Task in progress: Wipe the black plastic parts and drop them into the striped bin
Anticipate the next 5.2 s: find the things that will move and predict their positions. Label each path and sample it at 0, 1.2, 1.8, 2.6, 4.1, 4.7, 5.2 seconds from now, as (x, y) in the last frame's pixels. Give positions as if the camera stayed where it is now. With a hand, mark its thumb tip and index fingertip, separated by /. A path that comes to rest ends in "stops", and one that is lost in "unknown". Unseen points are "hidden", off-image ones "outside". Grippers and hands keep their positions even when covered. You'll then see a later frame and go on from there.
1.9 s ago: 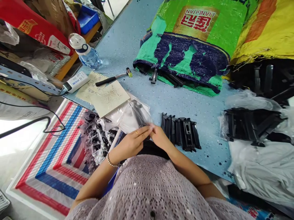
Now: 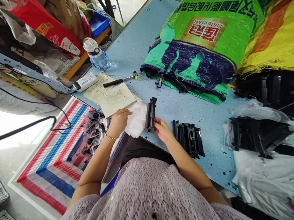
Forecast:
black plastic part: (151, 114) (118, 140) hidden hidden hidden hidden hidden
black plastic part: (177, 133) (177, 133) (168, 133) (158, 115) hidden hidden hidden
black plastic part: (190, 139) (190, 139) (190, 139) (190, 139) (190, 139) (181, 141) (164, 113)
small clear plastic bag: (136, 120) (119, 135) hidden hidden hidden hidden hidden
left hand: (127, 115)/(133, 114) (119, 148)/(125, 141) (131, 130)/(130, 132) (133, 116)/(134, 118) unknown
right hand: (150, 123)/(150, 120) (157, 142)/(154, 138) (174, 140)/(176, 139) (157, 121)/(155, 121) (184, 135)/(179, 133) (184, 133)/(174, 133) (160, 120)/(155, 120)

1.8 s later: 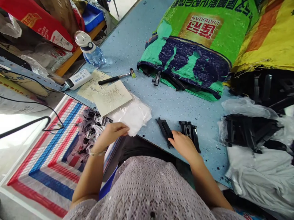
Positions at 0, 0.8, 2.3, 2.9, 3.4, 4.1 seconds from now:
black plastic part: (165, 131) (155, 113) hidden hidden hidden hidden
black plastic part: (186, 130) (186, 130) (186, 130) (178, 140) (163, 112) (133, 109)
left hand: (128, 129)/(127, 131) (130, 115)/(131, 117) unknown
right hand: (172, 138)/(173, 137) (154, 119)/(152, 119) (181, 133)/(176, 130) (181, 131)/(171, 130) (157, 118)/(152, 118) (142, 115)/(140, 116)

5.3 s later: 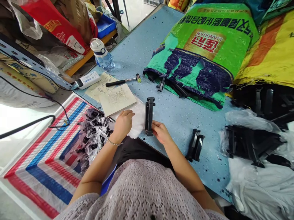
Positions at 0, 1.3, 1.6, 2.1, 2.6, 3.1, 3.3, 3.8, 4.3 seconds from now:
black plastic part: (149, 116) (103, 140) hidden hidden hidden hidden hidden hidden hidden
black plastic part: (195, 145) (195, 145) (195, 145) (193, 141) (156, 111) (146, 124) (143, 117) (97, 125) hidden
small clear plastic bag: (136, 121) (109, 134) hidden hidden hidden hidden hidden hidden hidden
small clear plastic bag: hidden (137, 120) (137, 120) (141, 116) (137, 123) (140, 120) (141, 117) (100, 125) hidden
left hand: (129, 118)/(135, 118) (106, 146)/(111, 140) unknown
right hand: (149, 125)/(147, 125) (160, 135)/(155, 131) (174, 133)/(170, 128) (195, 149)/(197, 149) (152, 118)/(147, 120) (146, 128)/(143, 133) (146, 127)/(145, 126) (150, 130)/(147, 129) (194, 103)/(194, 97)

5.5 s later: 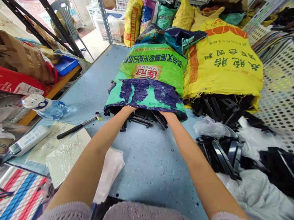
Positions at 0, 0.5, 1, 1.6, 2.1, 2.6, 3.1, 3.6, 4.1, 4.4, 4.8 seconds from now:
black plastic part: (142, 121) (142, 121) (127, 167) (127, 178) (149, 179) (153, 219) stops
black plastic part: hidden hidden (136, 136) (136, 136) (135, 131) (124, 185) (122, 183) (137, 214) stops
black plastic part: hidden hidden (154, 136) (154, 136) (154, 136) (154, 136) (154, 136) (150, 147) (121, 189) (120, 189) (125, 219)
right hand: (155, 103)/(158, 96) (151, 134)/(152, 128) (135, 173)/(132, 177) (136, 180)/(138, 180) (141, 132)/(143, 128) (137, 163)/(138, 164) (131, 191)/(137, 184) (151, 153)/(156, 145) (136, 162)/(138, 169) (129, 191)/(134, 186) (133, 138)/(134, 133)

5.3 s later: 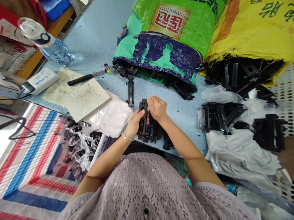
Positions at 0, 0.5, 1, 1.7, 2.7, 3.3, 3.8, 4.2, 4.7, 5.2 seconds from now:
black plastic part: (144, 119) (139, 118) (151, 125) stops
black plastic part: (130, 91) (130, 91) (130, 108) (135, 116) (142, 115) (119, 100) (116, 124) (106, 122) (88, 149) hidden
small clear plastic bag: (115, 117) (115, 117) (115, 117) (115, 117) (115, 117) (110, 121) (107, 118) (95, 123) (70, 143) hidden
left hand: (145, 110)/(146, 113) (146, 116)/(143, 109) (122, 101)/(132, 102) (141, 115)/(136, 106) (128, 116)/(130, 119) (109, 117)/(111, 117) (99, 122)/(101, 108) (111, 139)/(119, 127) (93, 160)/(101, 151) unknown
right hand: (148, 98)/(148, 106) (137, 108)/(139, 111) (135, 106)/(134, 110) (155, 123)/(155, 123) (154, 117)/(148, 110) (123, 109)/(122, 111) (126, 129)/(124, 136) (120, 128)/(123, 134) (109, 151)/(107, 150) (152, 124)/(144, 122)

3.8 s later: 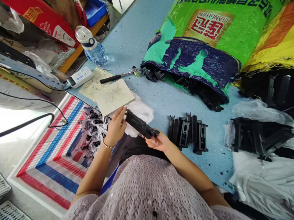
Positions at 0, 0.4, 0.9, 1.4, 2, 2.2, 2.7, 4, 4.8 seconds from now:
black plastic part: (185, 131) (185, 131) (185, 131) (185, 131) (185, 131) (185, 131) (185, 131) (183, 134) (148, 112)
black plastic part: (174, 130) (174, 130) (174, 130) (173, 134) (167, 111) (153, 108) (144, 123) hidden hidden
black plastic part: (140, 125) (132, 122) (117, 145) hidden hidden hidden hidden hidden hidden
small clear plastic bag: (136, 118) (130, 121) (114, 134) hidden hidden hidden hidden hidden hidden
left hand: (124, 120)/(129, 107) (134, 139)/(146, 128) (120, 155)/(127, 148) unknown
right hand: (148, 131)/(145, 138) (144, 129)/(145, 135) (134, 150)/(130, 148) (175, 131)/(166, 127) (170, 124)/(169, 115) (152, 119)/(147, 115) (148, 131)/(146, 126) (193, 131)/(179, 125) (149, 115)/(147, 114)

